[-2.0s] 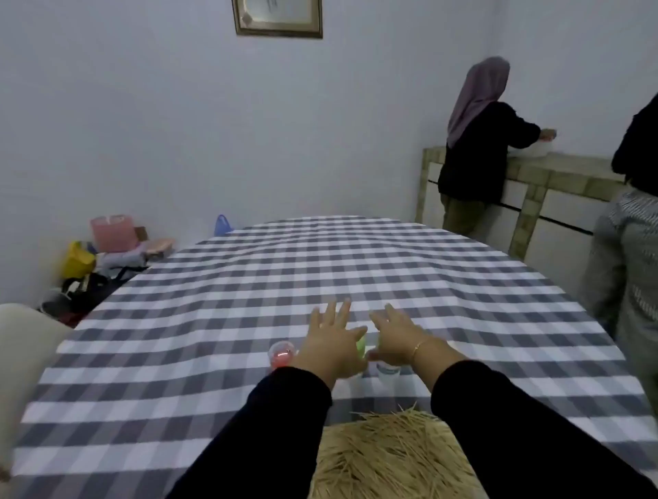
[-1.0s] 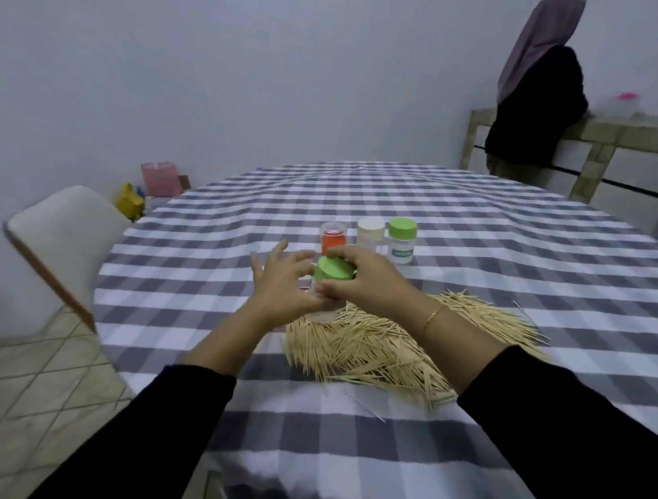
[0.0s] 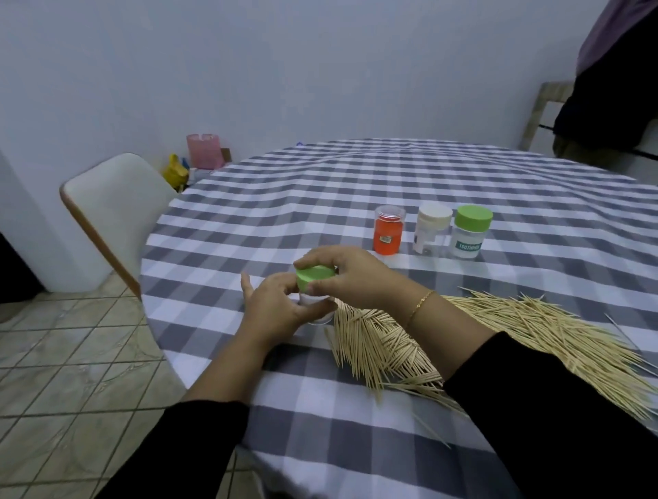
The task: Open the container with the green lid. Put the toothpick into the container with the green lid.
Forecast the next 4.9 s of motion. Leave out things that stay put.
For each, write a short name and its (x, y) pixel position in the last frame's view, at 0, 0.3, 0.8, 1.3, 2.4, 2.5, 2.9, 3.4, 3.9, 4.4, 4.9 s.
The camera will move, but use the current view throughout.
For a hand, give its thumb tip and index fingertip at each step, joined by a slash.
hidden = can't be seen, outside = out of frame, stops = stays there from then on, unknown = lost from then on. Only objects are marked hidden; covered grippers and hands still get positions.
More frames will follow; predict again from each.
clear toothpick container with green label: (317, 307) (315, 305) (340, 301) (344, 300) (377, 287) (378, 289) stops
green lid: (316, 277) (310, 269) (337, 264) (345, 267) (512, 258) stops
small bunch of toothpicks: hidden hidden hidden hidden hidden hidden hidden hidden (368, 302) (348, 256) (369, 242)
small bunch of toothpicks: hidden hidden hidden hidden hidden hidden hidden hidden (417, 268) (388, 259) hidden
left hand: (337, 296)/(325, 292) (338, 292)/(323, 292) (360, 290)/(341, 288) (359, 293)/(349, 294) (389, 294)/(364, 272) (392, 296)/(367, 270) (367, 300)/(345, 308) (385, 316)/(365, 324) (374, 308)/(366, 315) (352, 253)/(357, 258) (375, 239)/(377, 240)
right hand: (305, 285)/(292, 260) (287, 276)/(313, 249) (306, 272)/(333, 240) (327, 278)/(332, 239) (503, 259)/(522, 246) (494, 264)/(498, 254) (407, 321)/(392, 308) (402, 315)/(391, 304) (412, 269)/(410, 273) (382, 252)/(380, 251) (401, 257)/(404, 249)

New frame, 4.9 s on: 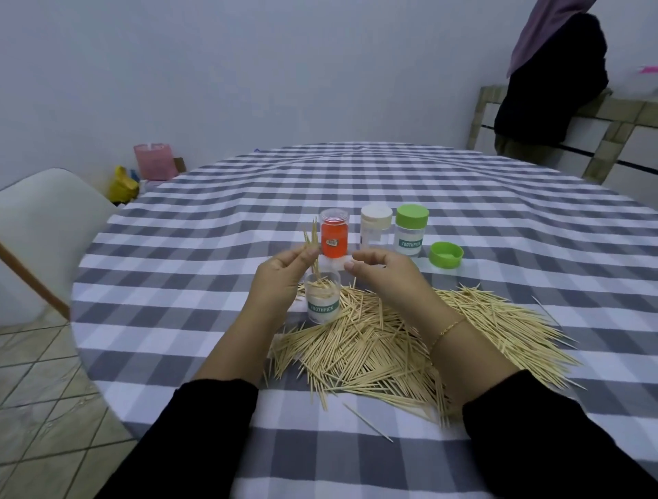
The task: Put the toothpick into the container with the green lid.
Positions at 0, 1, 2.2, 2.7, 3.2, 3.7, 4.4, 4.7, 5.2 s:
small bunch of toothpicks: hidden hidden (361, 262) (330, 268) (322, 285) hidden hidden hidden hidden
left hand: (317, 244)/(320, 245) (314, 257)/(320, 256) (340, 305)/(332, 273) (341, 306)/(333, 273) (342, 306)/(333, 283) (332, 305)/(298, 274) (311, 342)/(273, 339) (311, 349)/(287, 332) (291, 332)/(284, 325)
right hand: (343, 260)/(348, 252) (357, 313)/(342, 295) (364, 262)/(358, 266) (334, 263)/(331, 260) (323, 272)/(308, 265) (373, 303)/(365, 298) (364, 313)/(368, 304) (356, 309)/(367, 300) (370, 291)/(372, 297)

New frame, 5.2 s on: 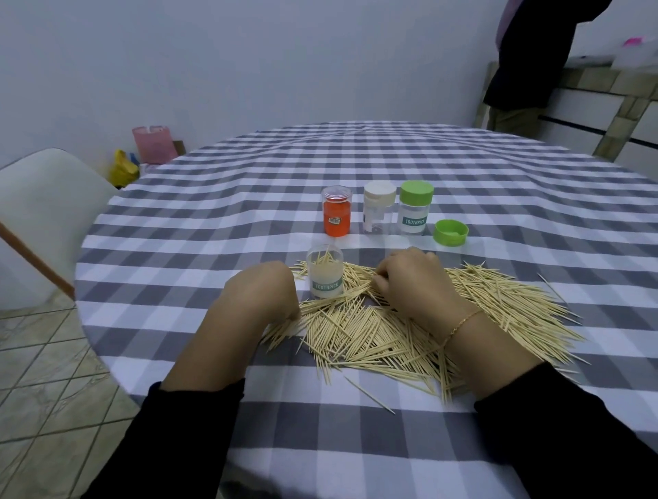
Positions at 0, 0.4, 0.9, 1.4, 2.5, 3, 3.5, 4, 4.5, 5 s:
small bunch of toothpicks: (368, 286) (386, 253) (383, 246) (339, 215) (332, 243) (326, 244) hidden hidden hidden hidden
small bunch of toothpicks: hidden hidden (294, 291) (290, 290) (306, 219) hidden hidden hidden hidden hidden
small bunch of toothpicks: hidden hidden hidden hidden hidden hidden hidden hidden (367, 256) (357, 224)
left hand: (293, 310)/(287, 303) (294, 305)/(285, 298) (282, 287)/(278, 299) (283, 288)/(282, 287) (315, 234)/(320, 231) (322, 242)/(326, 237) (318, 244)/(317, 230) (306, 246)/(318, 234) (296, 249)/(316, 238) (302, 247)/(320, 240)
right hand: (372, 268)/(375, 275) (379, 244)/(378, 255) (378, 221)/(374, 234) (339, 193)/(331, 202) (336, 220)/(331, 214) (335, 227)/(333, 209) (357, 230)/(345, 216) (367, 294)/(378, 269) (372, 252)/(378, 272) (353, 211)/(343, 217)

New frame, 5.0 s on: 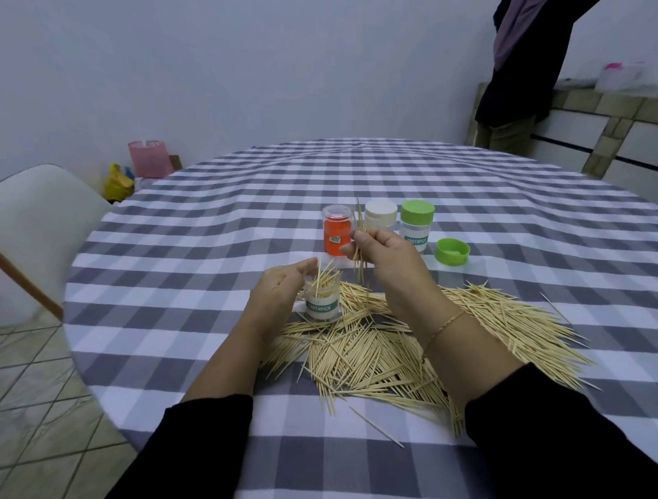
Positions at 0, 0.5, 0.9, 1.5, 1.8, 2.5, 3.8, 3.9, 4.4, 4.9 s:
small bunch of toothpicks: (360, 245) (328, 247) (321, 267) hidden hidden hidden hidden hidden hidden hidden
small bunch of toothpicks: hidden hidden hidden hidden hidden hidden (367, 272) (367, 271) (366, 253) (337, 222)
left hand: (303, 267)/(321, 260) (347, 292)/(328, 250) (345, 291)/(326, 249) (340, 290)/(332, 252) (344, 293)/(326, 246) (341, 290)/(325, 245) (347, 295)/(317, 254) stops
right hand: (356, 232)/(346, 238) (326, 233)/(314, 234) (322, 256)/(312, 247) (325, 258)/(320, 244) (341, 252)/(334, 246) (323, 258)/(314, 256) (373, 274)/(372, 288) (371, 273)/(372, 291) (358, 248)/(351, 249) (334, 213)/(323, 208)

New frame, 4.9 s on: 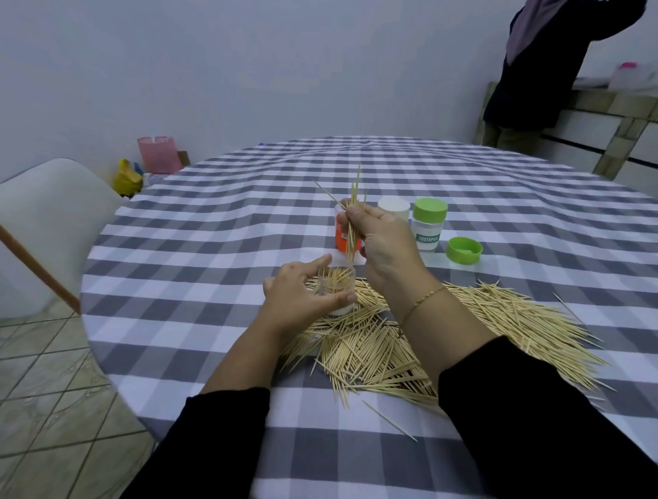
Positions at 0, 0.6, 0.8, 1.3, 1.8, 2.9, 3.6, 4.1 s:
small bunch of toothpicks: (352, 218) (342, 257) (339, 265) hidden hidden hidden hidden hidden
small bunch of toothpicks: hidden hidden hidden hidden hidden (305, 324) (311, 311) (321, 287)
left hand: (361, 292)/(333, 252) (328, 247)/(335, 232) (309, 244)/(329, 232) (330, 257)/(337, 242) (332, 260)/(337, 236) (298, 321)/(292, 317) (302, 295)/(294, 305) (306, 287)/(306, 293)
right hand: (348, 209)/(338, 205) (336, 251)/(326, 245) (331, 255)/(322, 254) (341, 255)/(336, 235) (388, 274)/(376, 271) (376, 288)/(374, 287) (385, 274)/(377, 277) (396, 274)/(389, 274)

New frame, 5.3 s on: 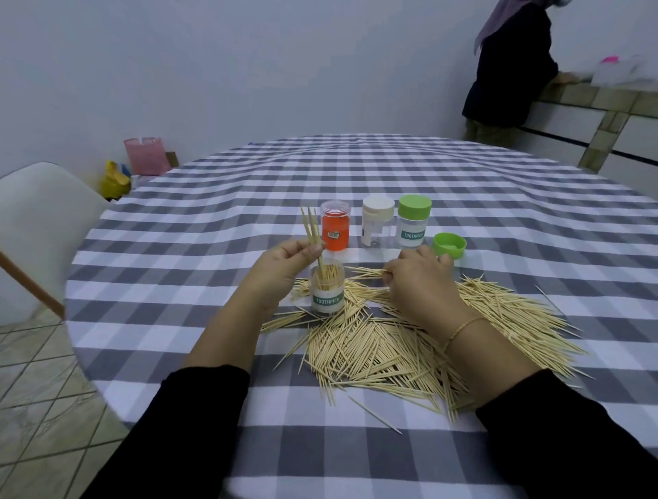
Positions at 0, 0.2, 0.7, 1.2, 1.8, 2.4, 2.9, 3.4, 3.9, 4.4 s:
small bunch of toothpicks: (315, 243) (325, 252) hidden hidden hidden hidden hidden hidden hidden hidden
small bunch of toothpicks: (370, 272) (365, 263) (365, 243) (345, 209) (329, 239) (325, 256) (328, 265) hidden hidden hidden
left hand: (321, 244)/(327, 244) (328, 260)/(333, 261) (328, 255)/(334, 250) (323, 245)/(331, 241) (316, 228)/(316, 213) (319, 232)/(323, 229) (324, 248)/(331, 250) (321, 245)/(336, 240) (339, 307)/(335, 251) (333, 296)/(340, 262)
right hand: (388, 268)/(383, 268) (372, 263)/(367, 270) (363, 237)/(355, 239) (344, 208)/(334, 209) (325, 242)/(315, 240) (325, 258)/(318, 254) (340, 249)/(332, 232) (341, 258)/(320, 241) (319, 268)/(310, 252) (309, 268)/(304, 244)

